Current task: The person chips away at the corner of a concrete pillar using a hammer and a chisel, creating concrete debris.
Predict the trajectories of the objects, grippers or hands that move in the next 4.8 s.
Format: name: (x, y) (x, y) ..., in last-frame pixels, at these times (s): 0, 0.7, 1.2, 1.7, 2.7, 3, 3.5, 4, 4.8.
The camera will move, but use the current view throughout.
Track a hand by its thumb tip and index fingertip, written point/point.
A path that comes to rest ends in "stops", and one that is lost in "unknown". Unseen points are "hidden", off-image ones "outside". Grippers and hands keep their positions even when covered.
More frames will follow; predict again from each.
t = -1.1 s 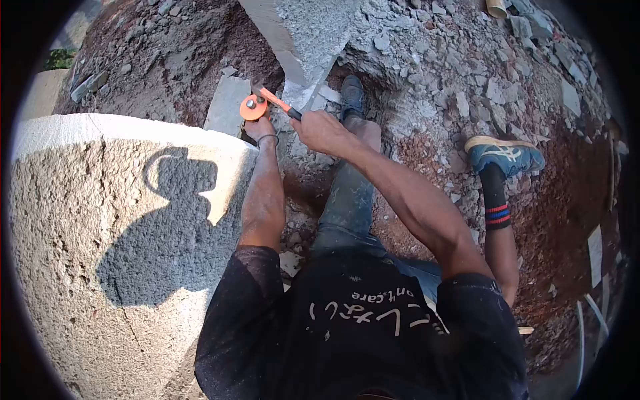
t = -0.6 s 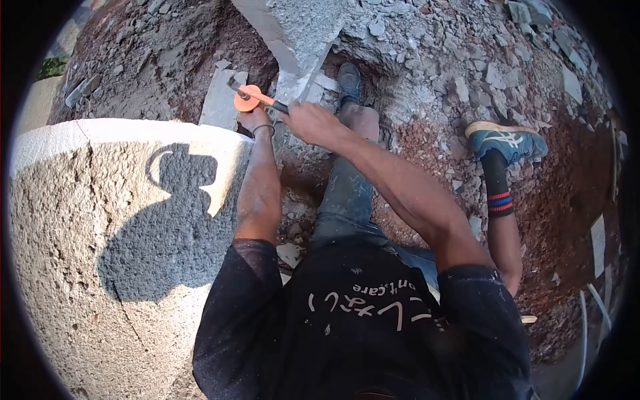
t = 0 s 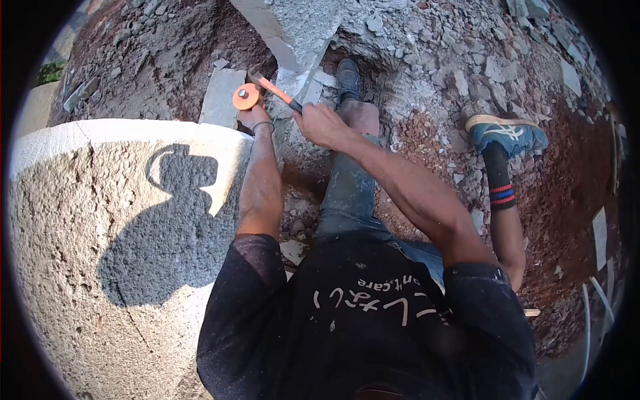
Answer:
hammer with orange and black handle: (277, 92) (219, 44) (265, 73) (267, 91) hidden hidden (230, 40) (269, 77) hidden
right hand: (287, 113)/(304, 112) (260, 78)/(283, 74) (278, 92)/(290, 88) (285, 110)/(300, 107) (260, 87)/(274, 74) (245, 44)/(282, 47) (269, 67)/(283, 71) (279, 97)/(294, 96) outside

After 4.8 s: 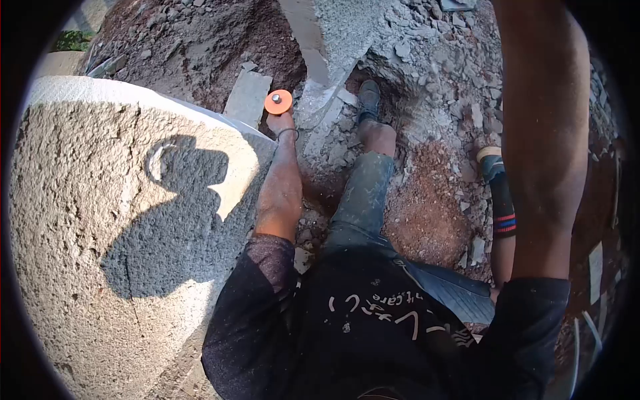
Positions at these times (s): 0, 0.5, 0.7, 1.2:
right hand: outside (259, 40)/(288, 37) (321, 62)/(333, 53) (283, 22)/(301, 10)

